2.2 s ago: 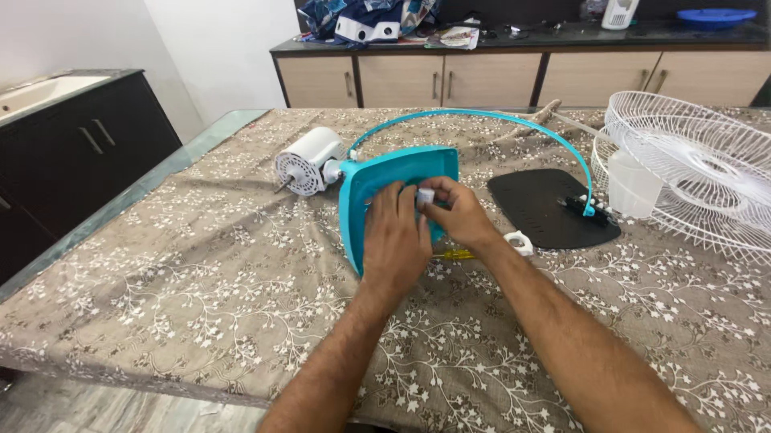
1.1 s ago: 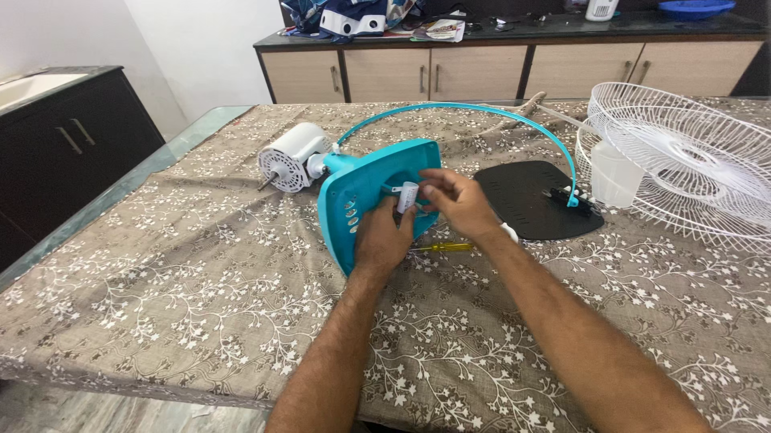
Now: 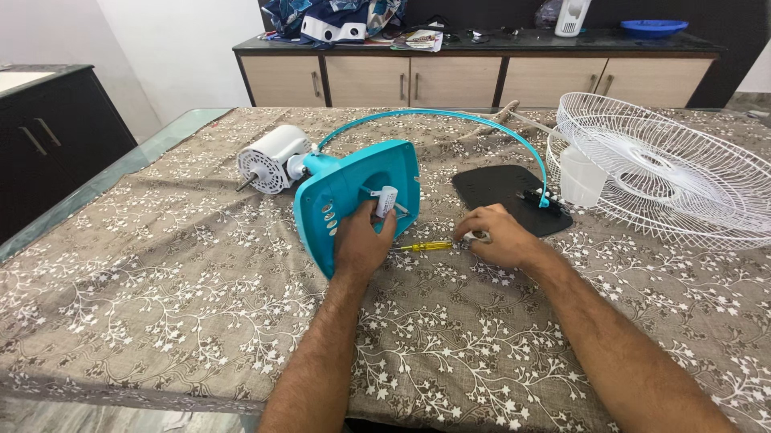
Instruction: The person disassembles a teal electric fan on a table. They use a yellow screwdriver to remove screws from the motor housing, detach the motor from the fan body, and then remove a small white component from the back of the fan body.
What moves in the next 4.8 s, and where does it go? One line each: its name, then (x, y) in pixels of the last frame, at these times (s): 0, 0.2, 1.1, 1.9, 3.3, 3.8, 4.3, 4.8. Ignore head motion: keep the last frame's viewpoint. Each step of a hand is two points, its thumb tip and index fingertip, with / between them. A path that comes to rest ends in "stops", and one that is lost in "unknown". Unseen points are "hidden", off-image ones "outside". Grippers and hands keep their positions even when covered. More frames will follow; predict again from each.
yellow screwdriver: (424, 247) (424, 247) (424, 247) (424, 247) (415, 249) (437, 220) (424, 197) (424, 197)
small white capacitor: (385, 201) (386, 202) (398, 213) (404, 216) (389, 201) stops
left hand: (393, 214)/(382, 205) (393, 213)/(382, 204) (408, 225)/(398, 208) (409, 228)/(403, 208) (394, 211)/(381, 199) stops
right hand: (477, 248)/(457, 240) (465, 252)/(454, 244) (405, 210)/(407, 204) (400, 205)/(409, 200) (425, 254)/(424, 247) (452, 220)/(447, 215) (434, 205)/(431, 195) (431, 203)/(429, 193)

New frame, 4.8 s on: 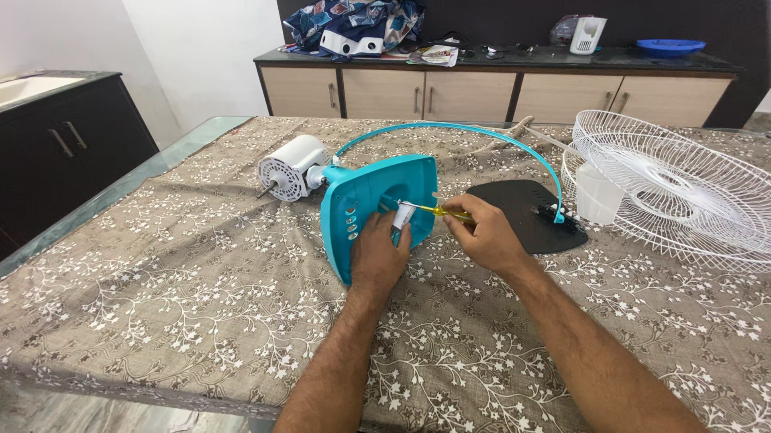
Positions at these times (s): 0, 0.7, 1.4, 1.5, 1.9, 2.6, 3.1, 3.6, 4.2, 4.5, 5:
yellow screwdriver: (440, 212) (436, 213) (433, 211) (432, 211) (430, 211) (427, 210) (431, 212) (428, 212) (426, 212) (418, 211) (422, 216)
right hand: (446, 218)/(445, 209) (442, 222)/(440, 211) (440, 216)/(439, 210) (441, 216)/(438, 211) (436, 213)/(436, 209) (435, 211)/(438, 208) (433, 222)/(443, 211) (429, 219)/(441, 204) (429, 218)/(438, 203) (423, 211)/(439, 228) (422, 224)/(438, 211)

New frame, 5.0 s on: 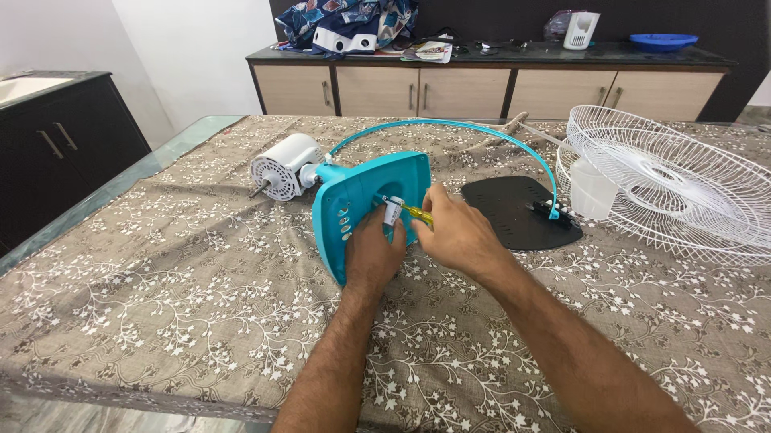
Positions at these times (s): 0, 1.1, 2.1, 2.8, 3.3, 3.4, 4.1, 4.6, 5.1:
right hand: (416, 221)/(432, 207) (416, 214)/(429, 215) (415, 214)/(425, 208) (414, 210)/(425, 207) (419, 205)/(431, 216) (418, 205)/(432, 214) (414, 210)/(427, 218) (414, 212)/(426, 221) (413, 221)/(424, 218)

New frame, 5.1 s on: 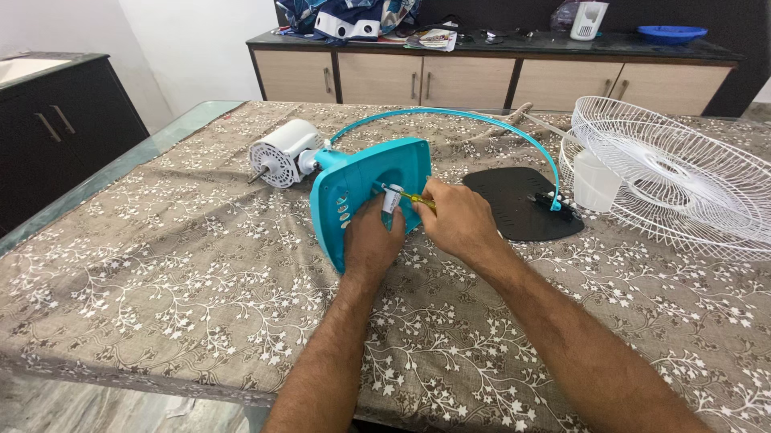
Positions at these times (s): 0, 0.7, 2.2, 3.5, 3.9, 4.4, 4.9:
teal fan body with white motor: (357, 185) (358, 184) (373, 187) stops
yellow screwdriver: (416, 198) (420, 196) (415, 196) (406, 190) (398, 191) (405, 200) (399, 191)
left hand: (399, 209)/(388, 197) (398, 207)/(389, 194) (366, 167)/(361, 155) (362, 160)/(357, 161) stops
right hand: (417, 209)/(428, 206) (412, 202)/(430, 199) (413, 204)/(420, 199) (404, 191)/(407, 205) (400, 202)/(411, 202) (397, 205)/(413, 201) (404, 196)/(407, 200)

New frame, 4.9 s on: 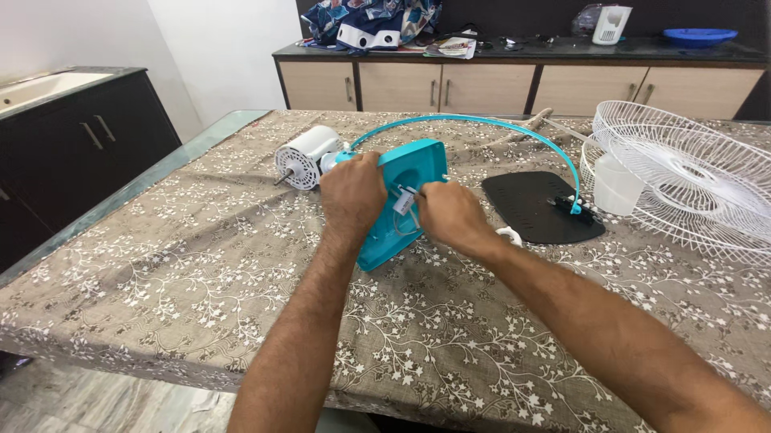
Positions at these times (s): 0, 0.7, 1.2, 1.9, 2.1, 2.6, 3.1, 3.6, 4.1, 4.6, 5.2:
teal fan body with white motor: (390, 192) (384, 186) (381, 186) (380, 188) (381, 189) (381, 190) (378, 182) stops
yellow screwdriver: (416, 194) (470, 210) (516, 230) (538, 197) (540, 196) (521, 163) (410, 189) (395, 195) (411, 205) (417, 223) (393, 190)
black push-button switch unit: (570, 207) (570, 207) (570, 207) (529, 194) (518, 191) (492, 183) (378, 213) (373, 205) stops
left hand: (378, 164)/(374, 166) (371, 172)/(350, 154) (369, 211)/(353, 201) (366, 210)/(360, 209) (366, 210)/(359, 206) (367, 211)/(360, 209) (359, 205)/(360, 207) (377, 217)/(362, 207) (379, 217)/(357, 210) (377, 216)/(359, 206) (365, 219)/(357, 203)
right hand: (421, 198)/(423, 202) (466, 216)/(470, 218) (503, 244)/(509, 223) (551, 210)/(549, 198) (554, 206)/(562, 195) (495, 165)/(494, 157) (391, 201)/(392, 200) (379, 199)/(381, 190) (396, 206)/(397, 202) (400, 228)/(402, 221) (379, 211)/(394, 205)

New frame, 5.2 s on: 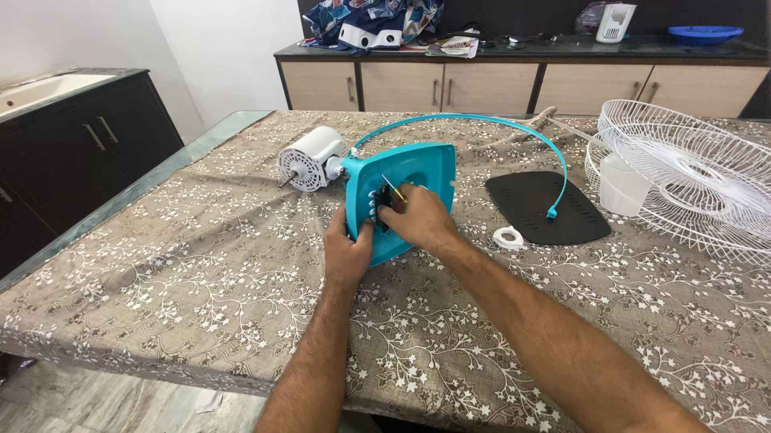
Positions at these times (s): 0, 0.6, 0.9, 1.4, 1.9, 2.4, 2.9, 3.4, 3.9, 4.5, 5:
yellow screwdriver: (396, 191) (394, 194) (395, 194) (393, 195) (397, 204) (397, 197) (396, 201) (393, 201) (419, 204) (403, 231) (401, 231)
right hand: (382, 213)/(397, 206) (375, 216)/(394, 215) (376, 215)/(394, 215) (373, 214)/(391, 212) (378, 212)/(385, 217) (382, 211)/(392, 209) (383, 209)/(388, 211) (381, 208)/(387, 206) (401, 208)/(402, 207) (380, 241)/(385, 230) (378, 239)/(386, 229)

